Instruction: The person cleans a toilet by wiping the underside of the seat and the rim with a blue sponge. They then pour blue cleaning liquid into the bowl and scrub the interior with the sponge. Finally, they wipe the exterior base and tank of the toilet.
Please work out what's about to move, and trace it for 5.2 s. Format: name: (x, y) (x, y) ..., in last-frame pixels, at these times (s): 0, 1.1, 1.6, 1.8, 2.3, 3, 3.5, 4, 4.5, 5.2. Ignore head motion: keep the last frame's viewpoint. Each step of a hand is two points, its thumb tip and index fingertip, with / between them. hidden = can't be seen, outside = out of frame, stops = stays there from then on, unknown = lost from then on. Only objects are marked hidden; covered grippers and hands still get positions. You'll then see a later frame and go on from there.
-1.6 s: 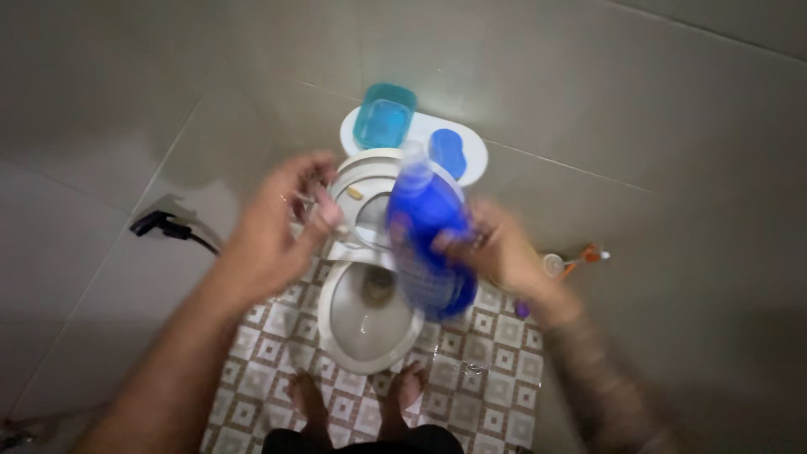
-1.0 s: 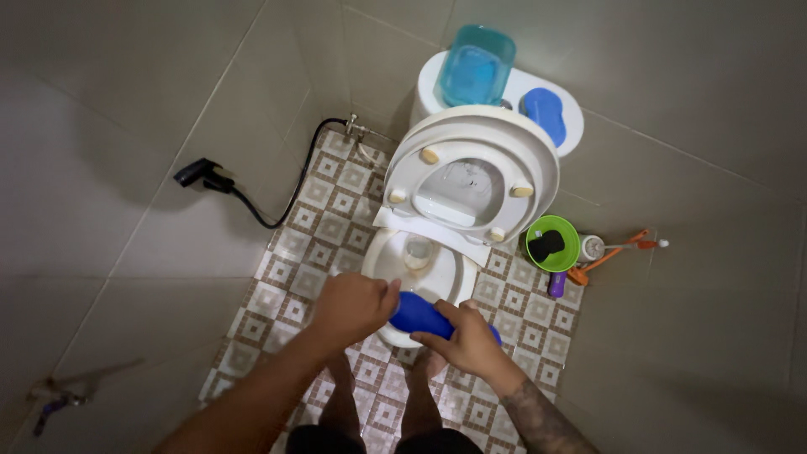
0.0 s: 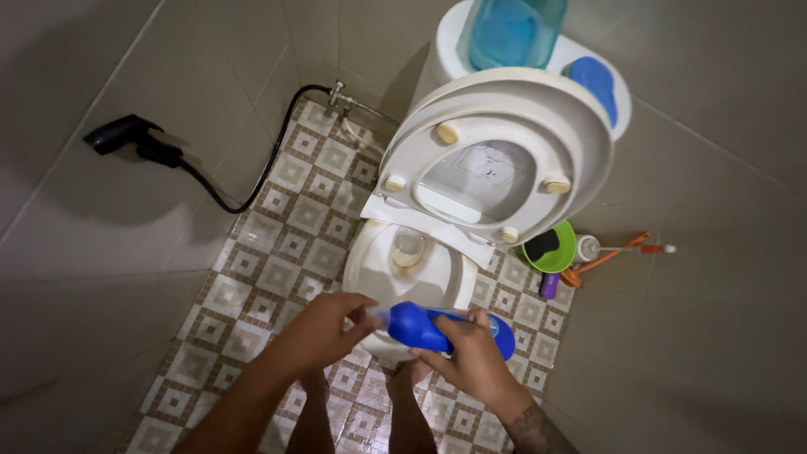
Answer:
blue cleaner bottle: (450, 330) (471, 278) (478, 277) (480, 277) (481, 275) (484, 268) (449, 280) (467, 320) (484, 334) (489, 338)
clear plastic bottle cap: (376, 317) (377, 279) (377, 281) (377, 282) (378, 281) (379, 278) (380, 272) (365, 247) (368, 230) (384, 267)
left hand: (378, 325)/(376, 309) (383, 293)/(378, 265) (384, 295)/(380, 268) (385, 296)/(381, 268) (386, 295)/(382, 265) (390, 290)/(386, 263) (387, 284)/(380, 260) (372, 256)/(362, 240) (369, 241)/(362, 224) (390, 274)/(381, 258)
right hand: (415, 357)/(432, 335) (427, 305)/(441, 285) (428, 306)/(439, 287) (429, 307)/(440, 287) (433, 305)/(440, 286) (435, 302)/(440, 281) (427, 302)/(444, 279) (456, 331)/(467, 325) (474, 345)/(483, 336) (479, 348)/(487, 343)

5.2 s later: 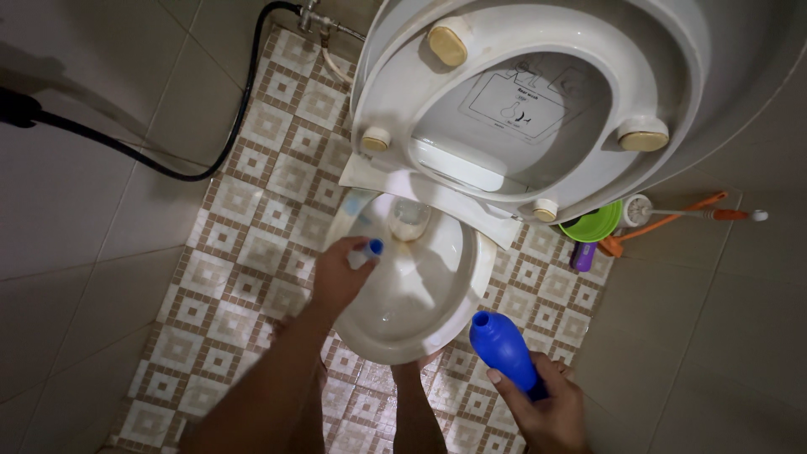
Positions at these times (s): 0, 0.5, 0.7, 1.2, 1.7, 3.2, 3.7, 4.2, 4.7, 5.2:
blue cleaner bottle: (508, 357) (528, 360) (529, 361) (525, 367) (517, 387) (596, 370) (598, 371) (603, 359) (571, 354) (557, 380)
clear plastic bottle cap: (368, 251) (387, 251) (382, 268) (382, 274) (383, 316) (425, 321) (427, 317) (430, 315) (439, 308) (408, 302)
left hand: (376, 261)/(364, 239) (391, 265)/(384, 247) (383, 278)/(378, 260) (381, 287)/(379, 267) (382, 338)/(375, 305) (423, 341)/(423, 306) (423, 338)/(424, 303) (429, 337)/(431, 303) (441, 328)/(433, 291) (408, 319)/(403, 289)
right hand: (494, 373)/(506, 363) (514, 378)/(527, 368) (516, 381)/(529, 370) (511, 383)/(522, 374) (501, 407)/(519, 401) (499, 391)/(520, 364) (499, 383)/(523, 362) (504, 380)/(522, 356) (509, 374)/(537, 338) (546, 387)/(559, 371)

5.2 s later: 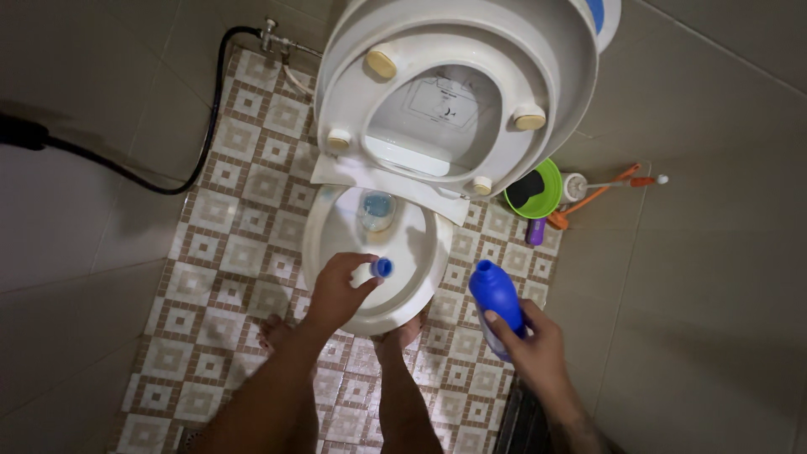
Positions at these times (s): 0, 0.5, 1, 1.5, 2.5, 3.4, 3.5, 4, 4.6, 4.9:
blue cleaner bottle: (499, 310) (531, 331) (558, 346) (554, 347) (528, 338) (536, 325) (553, 339) (640, 389) outside outside
clear plastic bottle cap: (380, 267) (417, 258) (444, 228) (427, 233) (382, 247) (430, 287) (442, 310) hidden hidden hidden
left hand: (381, 281)/(375, 258) (418, 270)/(412, 250) (444, 240)/(437, 225) (428, 245)/(422, 228) (384, 257)/(375, 241) (419, 323)/(430, 260) (420, 343)/(432, 275) unknown
right hand: (490, 315)/(502, 305) (526, 334)/(532, 331) (555, 351)/(556, 344) (552, 354)/(550, 349) (524, 343)/(528, 338) (490, 359)/(520, 313) (491, 374)/(527, 312) outside/(614, 328) outside unknown

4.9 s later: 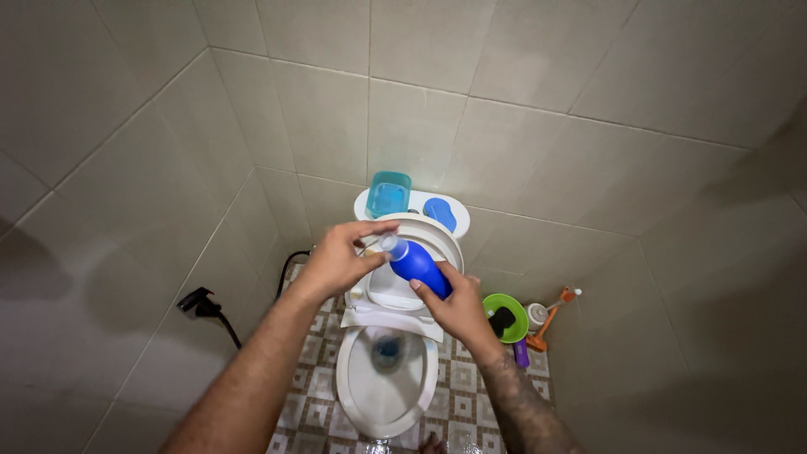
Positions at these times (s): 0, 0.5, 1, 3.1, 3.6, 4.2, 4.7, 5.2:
blue cleaner bottle: (425, 271) (421, 301) (425, 297) hidden hidden hidden hidden hidden
clear plastic bottle cap: (392, 245) (410, 219) (422, 203) hidden hidden hidden hidden hidden
blue scrubbing sponge: (440, 213) (440, 213) (440, 213) (440, 213) (440, 213) (440, 213) (440, 214) (463, 214)
left hand: (390, 256)/(392, 222) (409, 222)/(413, 213) (427, 203)/(421, 194) (314, 295)/(320, 302) (366, 280)/(368, 289) (415, 229)/(418, 230) (376, 309)/(377, 307) (360, 341)/(364, 344)
right hand: (413, 281)/(426, 267) (435, 250)/(430, 263) (447, 233)/(435, 250) unknown

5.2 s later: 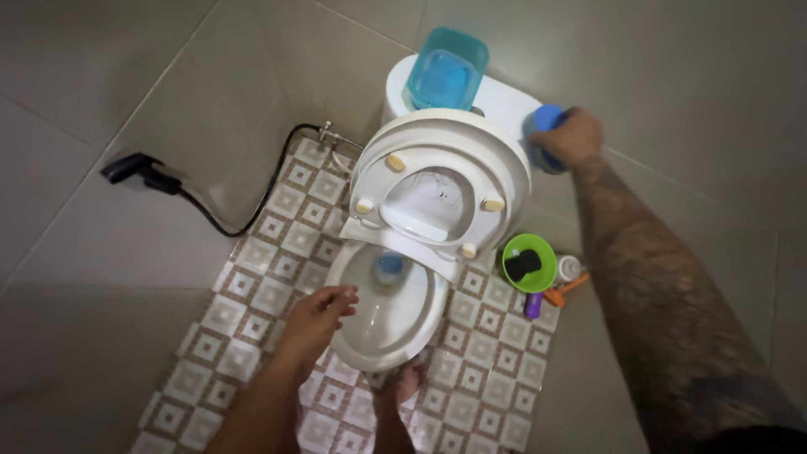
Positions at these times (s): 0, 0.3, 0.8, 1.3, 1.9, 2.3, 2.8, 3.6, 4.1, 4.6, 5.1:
blue scrubbing sponge: (546, 136) (557, 255) (434, 324) (390, 361) (337, 343) (354, 253) (352, 254) (356, 254) (348, 254) (342, 268) (364, 368)
left hand: (348, 293)/(353, 293) (309, 304)/(317, 302) (326, 336)/(331, 336) (333, 353)/(336, 355) (299, 358)/(306, 359) (274, 345)/(284, 346) (270, 343)/(281, 343) (287, 292)/(294, 289) (284, 302)/(292, 300) (278, 310)/(287, 309) (297, 308)/(303, 308)
right hand: (532, 141)/(563, 123) (558, 252)/(583, 237) (423, 338)/(441, 313) (392, 373)/(400, 344) (334, 354)/(338, 324) (347, 267)/(359, 245) (343, 266)/(358, 244) (343, 265)/(362, 245) (336, 268)/(351, 246) (337, 283)/(346, 259) (351, 376)/(362, 344)

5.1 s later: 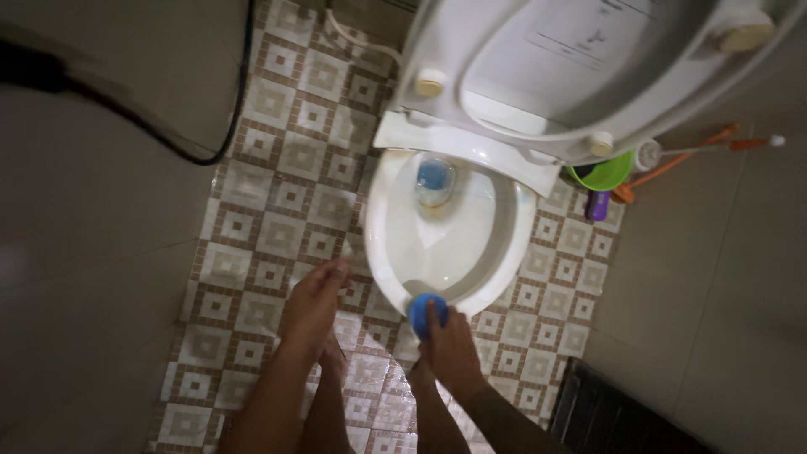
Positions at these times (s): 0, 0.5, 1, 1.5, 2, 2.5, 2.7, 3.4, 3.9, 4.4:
blue scrubbing sponge: (427, 317) (519, 213) (516, 204) (527, 209) (512, 238) (525, 228) (527, 192) (514, 174) (402, 160) (403, 155)
left hand: (341, 267)/(346, 262) (388, 280)/(391, 275) (413, 279)/(416, 273) (413, 277)/(416, 272) (420, 274)/(420, 269) (414, 286)/(417, 279) (405, 279)/(407, 276) (394, 219)/(401, 211) (374, 249)/(381, 242) (345, 232)/(352, 226)
right hand: (422, 335)/(431, 295) (501, 227)/(532, 203) (502, 220)/(531, 195) (511, 224)/(539, 200) (501, 250)/(526, 223) (510, 239)/(540, 215) (508, 205)/(539, 183) (490, 184)/(528, 163) (402, 188)/(407, 143) (398, 175)/(406, 133)

